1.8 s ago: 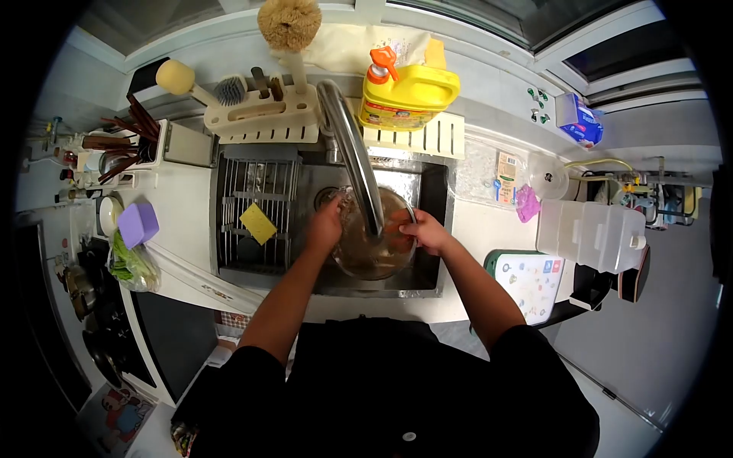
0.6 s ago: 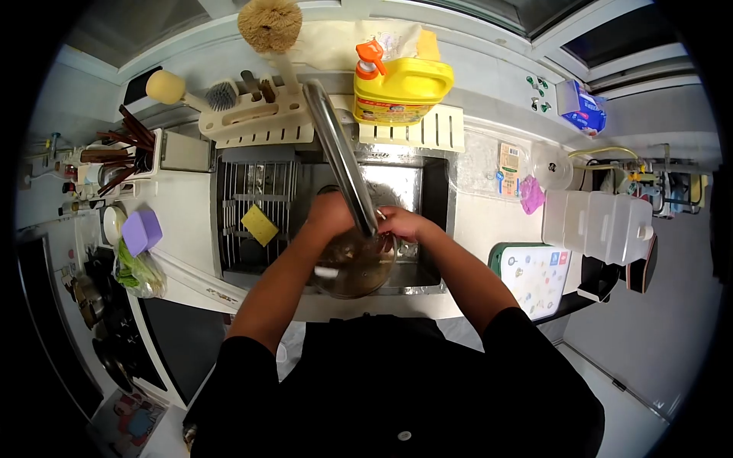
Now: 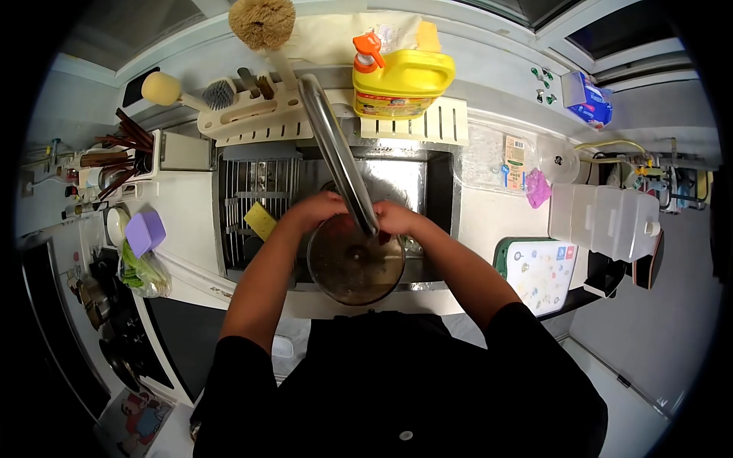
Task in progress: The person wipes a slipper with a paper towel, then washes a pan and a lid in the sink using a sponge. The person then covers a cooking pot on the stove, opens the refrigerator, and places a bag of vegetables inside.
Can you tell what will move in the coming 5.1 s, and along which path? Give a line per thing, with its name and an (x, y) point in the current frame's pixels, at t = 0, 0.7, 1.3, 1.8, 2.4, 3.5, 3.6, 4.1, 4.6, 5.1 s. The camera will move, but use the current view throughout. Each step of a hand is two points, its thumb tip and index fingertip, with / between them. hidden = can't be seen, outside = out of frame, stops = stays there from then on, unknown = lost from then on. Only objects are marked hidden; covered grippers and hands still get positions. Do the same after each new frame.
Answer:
glass pot lid: (356, 259) (348, 218) (365, 208) (347, 220) (355, 244) (376, 220) (372, 222) (307, 240) (315, 264) (384, 257)
faucet lever handle: hidden hidden hidden hidden hidden (339, 149) (339, 149) (350, 161) (335, 146) (335, 146)
left hand: (356, 210)/(355, 214) (315, 214)/(317, 207) (334, 205)/(333, 205) (315, 234)/(319, 213) (341, 228)/(340, 226) (337, 210)/(354, 215) (332, 213)/(348, 217) (293, 260)/(296, 253) (308, 292)/(303, 281) (174, 334)/(167, 324)
right hand: (363, 229)/(363, 224) (375, 213)/(374, 205) (397, 213)/(390, 195) (375, 206)/(374, 205) (373, 222)/(372, 211) (380, 219)/(392, 207) (381, 207)/(387, 200) (362, 174)/(362, 154) (343, 261)/(347, 254) (393, 250)/(402, 245)

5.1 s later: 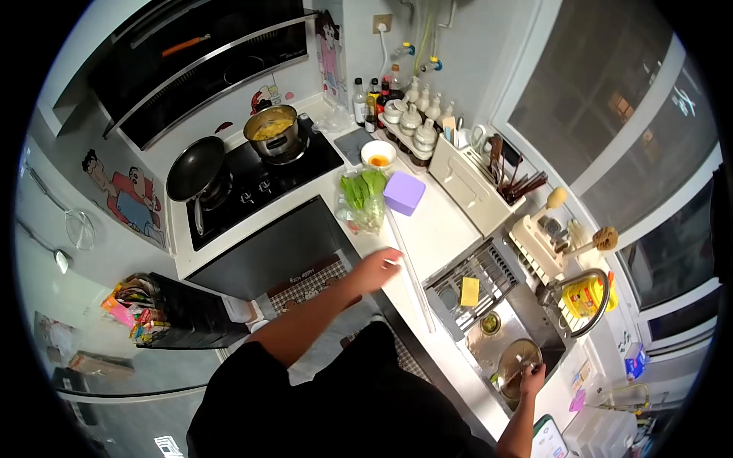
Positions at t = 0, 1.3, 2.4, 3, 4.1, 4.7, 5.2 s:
glass pot lid: (519, 368) (413, 169) (325, 116) (273, 127) stops
metal ladle: hidden (249, 121) (233, 124) (220, 125) hidden hidden hidden
empty clear plastic bag: (333, 119) (333, 119) (333, 119) (333, 119) (337, 121) (372, 118) (441, 240)
left hand: (400, 268)/(403, 256) (229, 109)/(233, 118) (220, 127)/(225, 125) (215, 129)/(216, 125) (346, 123)/(348, 114) (365, 121)/(366, 117) (386, 195)/(396, 181)
right hand: (530, 366)/(535, 367) (412, 158)/(415, 154) (313, 96)/(319, 89) (265, 111)/(259, 108) (355, 246)/(360, 240) (377, 256)/(400, 251) (450, 229)/(453, 227)

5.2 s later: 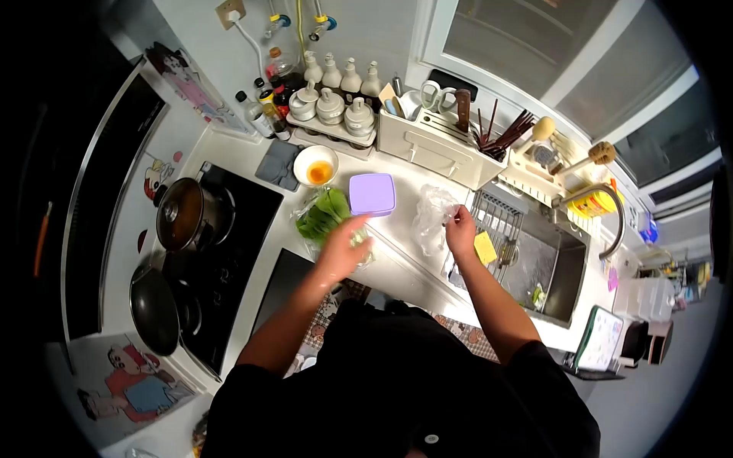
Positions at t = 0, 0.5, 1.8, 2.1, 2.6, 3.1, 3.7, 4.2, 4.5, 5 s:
bag of green vegetables: (328, 221) (332, 226) (336, 226) (328, 195) (535, 317) (558, 436) outside outside (601, 438) (641, 403)
empty clear plastic bag: (433, 218) (445, 192) (418, 215) (418, 215) hidden hidden hidden hidden hidden hidden
black pull-out dish drawer: (594, 376) (594, 376) (594, 376) (594, 376) (594, 376) (594, 376) (594, 376) (608, 368) (617, 365) hidden
left hand: (372, 241)/(371, 215) (297, 207)/(293, 202) (331, 209)/(330, 206) (348, 209)/(339, 211) (568, 372)/(560, 376) (585, 443)/(589, 441) (579, 408)/(587, 401) (592, 380)/(594, 376) (603, 390)/(602, 383) (654, 388)/(656, 384)
right hand: (446, 216)/(447, 211) (449, 203)/(476, 175) (355, 240)/(364, 221) (339, 236)/(348, 224) (511, 372)/(554, 348) (560, 446)/(562, 442) outside outside (605, 444)/(604, 444) (649, 408)/(649, 407)

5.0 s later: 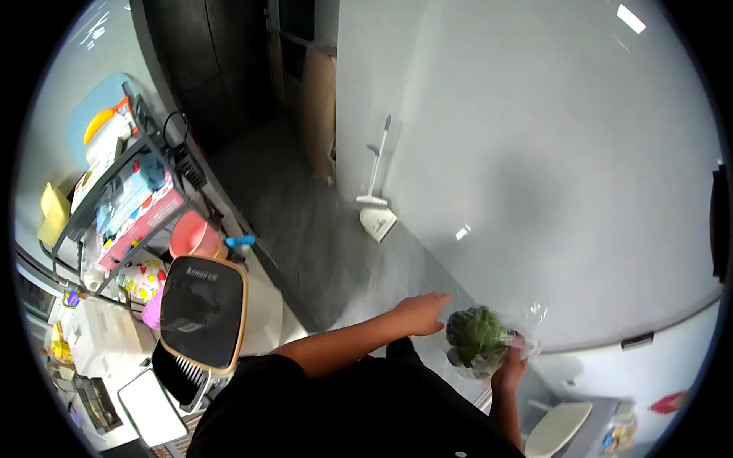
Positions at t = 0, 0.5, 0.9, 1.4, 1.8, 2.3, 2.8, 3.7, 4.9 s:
bag of green vegetables: (481, 340) (356, 130) (306, 86) (282, 69) (267, 69) (272, 72) (258, 61) (277, 61) (222, 44)
right refrigerator door: (235, 34) (235, 34) (235, 34) (235, 34) (235, 34) (252, 15) (248, 10) outside outside
left refrigerator door: (183, 40) (183, 40) (183, 40) (183, 40) (183, 40) (183, 40) (183, 40) (185, 28) (133, 78)
left hand: (441, 319)/(447, 298) (339, 139)/(346, 145) (294, 97)/(306, 103) (236, 101)/(238, 106) (227, 81)/(229, 82) (234, 79)/(237, 78) (242, 85)/(248, 85) (222, 61)/(224, 61) (189, 98)/(188, 105)
right hand: (517, 341)/(515, 332) (380, 110)/(375, 111) (320, 66)/(318, 63) (291, 56)/(290, 60) (274, 62)/(279, 64) (279, 63)/(283, 66) (269, 51)/(272, 51) (285, 53)/(290, 47) (228, 38)/(226, 41)

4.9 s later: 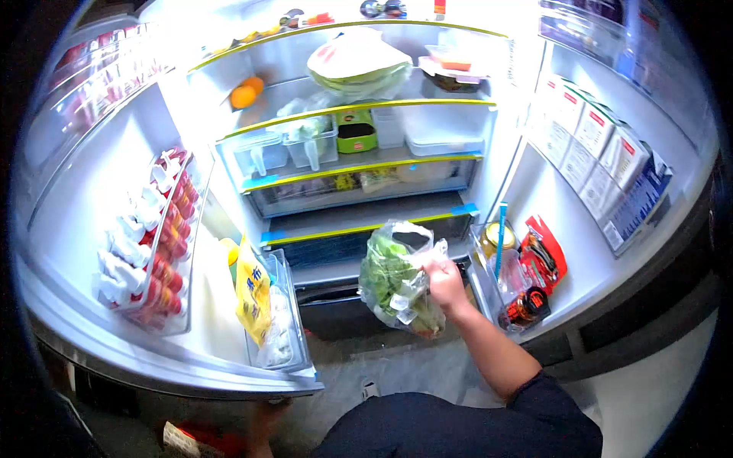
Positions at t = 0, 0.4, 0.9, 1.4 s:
bag of green vegetables: (402, 278) (365, 212) (421, 178) (445, 123)
left refrigerator door: (143, 240) (130, 239) (125, 244) (125, 244)
left hand: (288, 397)/(285, 386) (258, 401)/(246, 396) (367, 298)/(354, 260) (440, 145)/(421, 127)
right hand: (426, 261)/(418, 264) (407, 190)/(399, 187) (461, 168)/(452, 164) (475, 117)/(471, 115)

